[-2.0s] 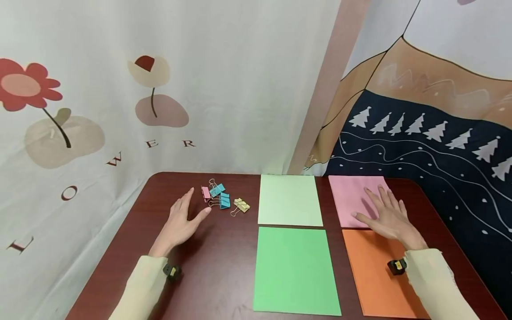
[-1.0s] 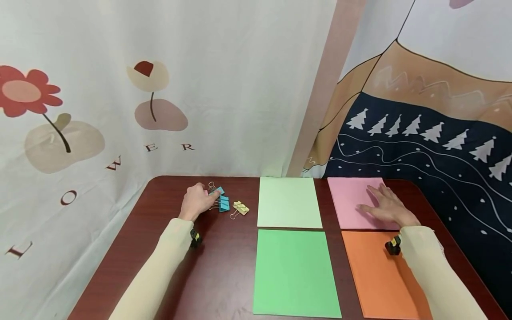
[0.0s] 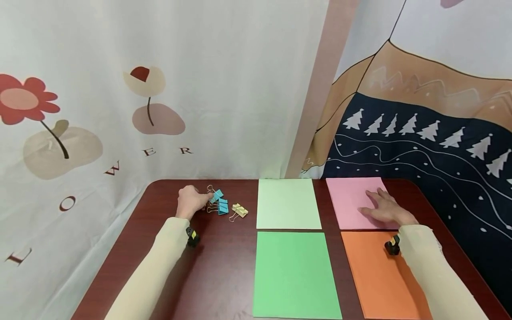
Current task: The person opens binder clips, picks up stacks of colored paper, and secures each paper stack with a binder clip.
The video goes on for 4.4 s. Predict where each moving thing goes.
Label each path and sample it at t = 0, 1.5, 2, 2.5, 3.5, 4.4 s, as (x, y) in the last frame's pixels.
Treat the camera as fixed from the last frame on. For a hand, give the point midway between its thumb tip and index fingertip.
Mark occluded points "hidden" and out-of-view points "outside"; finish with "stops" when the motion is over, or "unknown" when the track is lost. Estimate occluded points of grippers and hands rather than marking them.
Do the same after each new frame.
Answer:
pink binder clip: hidden (198, 203) (196, 200) (198, 200) (213, 204) (230, 203)
left hand: (200, 199) (186, 197) (182, 196) (182, 196) (199, 199) (215, 200)
right hand: (358, 201) (369, 198) (377, 205) (377, 205) (384, 192) (381, 192)

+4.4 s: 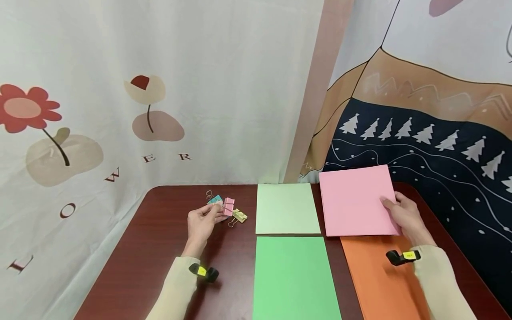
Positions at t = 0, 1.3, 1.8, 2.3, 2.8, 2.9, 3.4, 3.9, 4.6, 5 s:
pink binder clip: (229, 207) (254, 202) (261, 203) (267, 206) (269, 207) (270, 207) (272, 208) (277, 210) (298, 206) (311, 204)
pink paper stack: (359, 202) (330, 202) (321, 204) (314, 206) (310, 207) (309, 208) (306, 208) (311, 210) (331, 206) (342, 204)
left hand: (214, 204) (239, 199) (245, 201) (251, 204) (253, 205) (253, 205) (256, 206) (264, 211) (283, 206) (297, 202)
right hand: (379, 195) (350, 197) (340, 198) (333, 200) (329, 201) (328, 201) (324, 203) (329, 202) (349, 196) (361, 195)

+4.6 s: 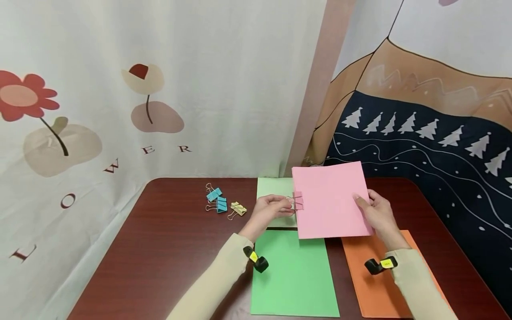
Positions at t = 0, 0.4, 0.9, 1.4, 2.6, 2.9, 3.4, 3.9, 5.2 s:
pink binder clip: (298, 201) (311, 199) (324, 197) (331, 197) stops
pink paper stack: (331, 201) (343, 199) (356, 199) (362, 198) (363, 203) stops
left hand: (283, 200) (297, 197) (311, 195) (319, 197) (322, 199) (321, 199) (317, 187) (296, 181) (222, 176)
right hand: (350, 192) (362, 190) (374, 191) (380, 189) (383, 200) (383, 201) (382, 196) (381, 197) (390, 243)

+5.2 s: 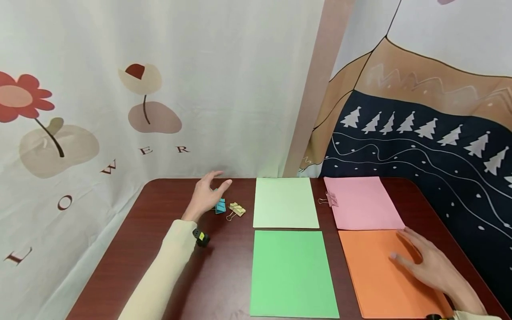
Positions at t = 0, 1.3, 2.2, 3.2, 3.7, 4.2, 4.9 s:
orange paper stack: (386, 273) (386, 273) (386, 271) (388, 271) (391, 269) (395, 261) (380, 234)
left hand: (220, 176) (202, 186) (197, 186) (194, 191) (189, 189) (189, 186) (195, 185)
right hand: (389, 243) (391, 246) (402, 258) (404, 257) (405, 241) (407, 236) (400, 216)

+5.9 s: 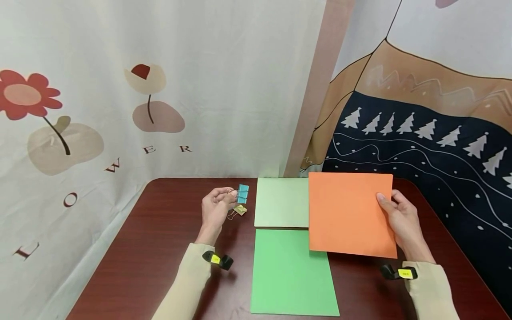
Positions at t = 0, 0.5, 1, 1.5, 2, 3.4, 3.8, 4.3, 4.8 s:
blue binder clip: (242, 194) (256, 199) (264, 203) (268, 204) (271, 207) (277, 210) (281, 212) (290, 216) (309, 223)
orange paper stack: (351, 214) (338, 214) (327, 214) (324, 214) (319, 215) (314, 218) (318, 218) (327, 221) (349, 227)
left hand: (228, 192) (242, 197) (249, 201) (253, 202) (255, 205) (262, 209) (266, 211) (276, 214) (294, 224)
right hand: (373, 194) (359, 193) (349, 196) (345, 196) (341, 197) (335, 199) (337, 199) (348, 202) (365, 204)

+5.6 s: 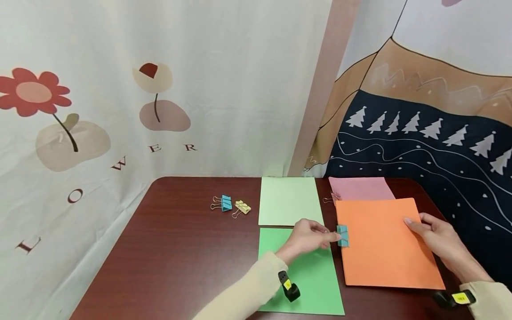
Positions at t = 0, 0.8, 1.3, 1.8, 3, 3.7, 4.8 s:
blue binder clip: (342, 236) (360, 258) (361, 262) (360, 263) (359, 264) (359, 264) hidden
orange paper stack: (386, 243) (396, 261) (402, 272) (398, 273) (393, 274) stops
left hand: (328, 236) (347, 262) (348, 267) (347, 267) (283, 208) (228, 185) (209, 202)

